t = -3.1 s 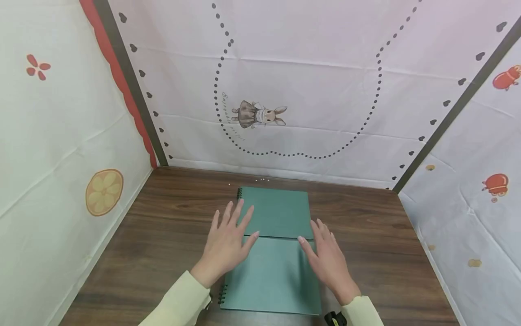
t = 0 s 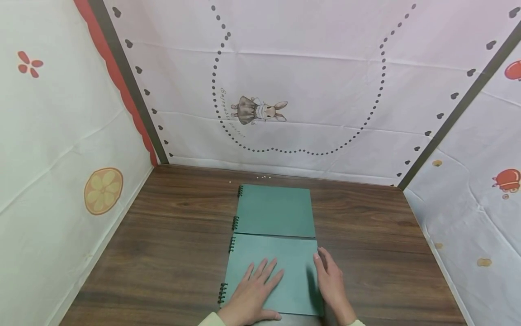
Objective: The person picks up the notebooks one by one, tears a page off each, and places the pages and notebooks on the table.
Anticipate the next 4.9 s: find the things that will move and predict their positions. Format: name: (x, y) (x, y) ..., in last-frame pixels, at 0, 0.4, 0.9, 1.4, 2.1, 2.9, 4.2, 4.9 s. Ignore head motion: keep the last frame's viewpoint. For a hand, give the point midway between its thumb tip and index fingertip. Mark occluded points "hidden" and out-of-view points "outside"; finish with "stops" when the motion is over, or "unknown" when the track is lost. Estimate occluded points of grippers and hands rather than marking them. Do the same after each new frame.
green spiral notebook: (273, 272) (273, 272) (273, 271) (273, 270) (272, 270) (270, 271) (262, 265) (257, 262)
left hand: (274, 291) (274, 291) (273, 289) (272, 286) (268, 279) (247, 266) (222, 280) (209, 284)
right hand: (306, 248) (310, 245) (313, 245) (318, 245) (325, 245) (319, 245) (308, 239) (306, 238)

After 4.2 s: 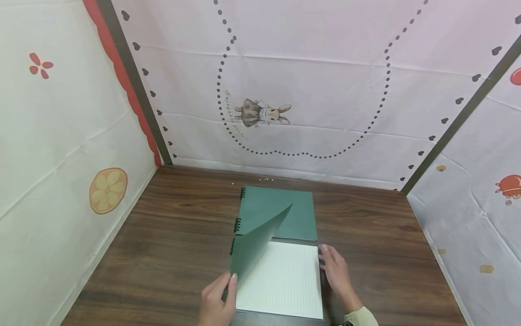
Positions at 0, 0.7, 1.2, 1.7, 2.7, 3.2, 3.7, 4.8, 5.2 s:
green spiral notebook: (265, 267) (259, 264) (251, 262) (240, 266) (228, 265) (224, 267) (225, 269) stops
left hand: (224, 281) (211, 285) (205, 287) (194, 295) (173, 295) (162, 295) (159, 292) (164, 298) (167, 300)

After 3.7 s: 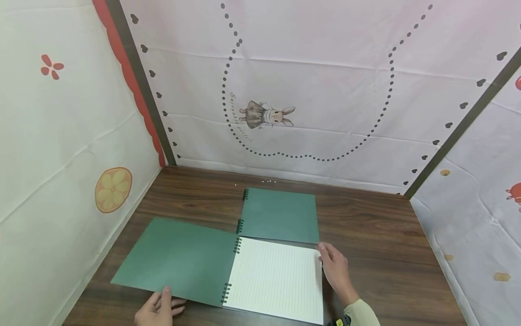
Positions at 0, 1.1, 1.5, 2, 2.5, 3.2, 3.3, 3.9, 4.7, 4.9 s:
left hand: (162, 289) (167, 294) (170, 297) (172, 293) (198, 268) (235, 275) (234, 275) (229, 262) (220, 261) (221, 262)
right hand: (309, 243) (308, 250) (308, 252) (307, 252) (307, 250) (308, 248) (308, 248) (304, 254) stops

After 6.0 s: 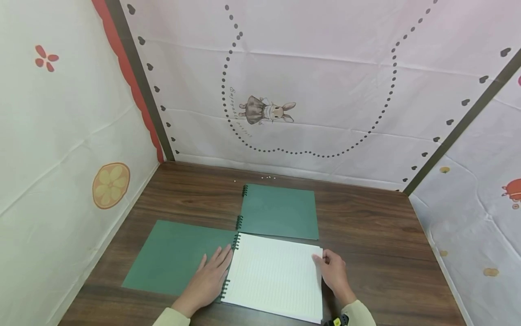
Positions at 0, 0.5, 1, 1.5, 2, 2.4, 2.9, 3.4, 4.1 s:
white lined notebook page: (275, 275) (275, 276) (276, 277) (277, 277) (278, 277) (279, 276) (281, 276) (282, 276) (294, 269)
right hand: (306, 257) (305, 256) (307, 258) (307, 258) (307, 256) (307, 255) (309, 255) (310, 254) (317, 252)

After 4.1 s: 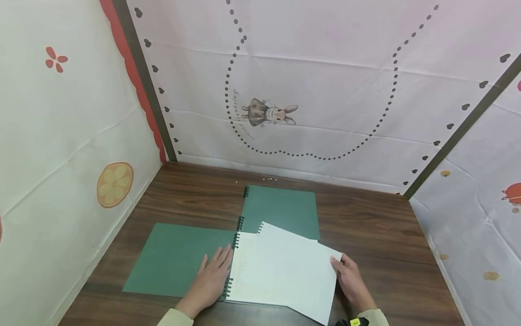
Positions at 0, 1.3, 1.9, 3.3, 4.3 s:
green spiral notebook: (224, 264) (208, 259) (186, 253) stops
white lined notebook page: (295, 270) (287, 266) (272, 267) (240, 281) (240, 279)
left hand: (221, 258) (220, 256) (219, 255) (188, 277) (186, 274)
right hand: (318, 254) (315, 253) (298, 249) (273, 256) (278, 251)

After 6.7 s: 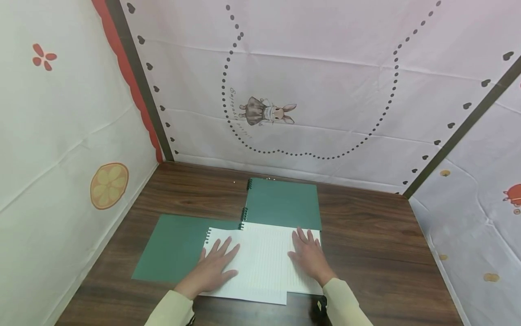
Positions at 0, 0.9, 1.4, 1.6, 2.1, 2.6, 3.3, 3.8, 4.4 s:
green spiral notebook: (282, 204) (282, 204) (282, 204) (282, 204) (282, 204) (282, 204) (289, 206) (290, 205) (294, 204)

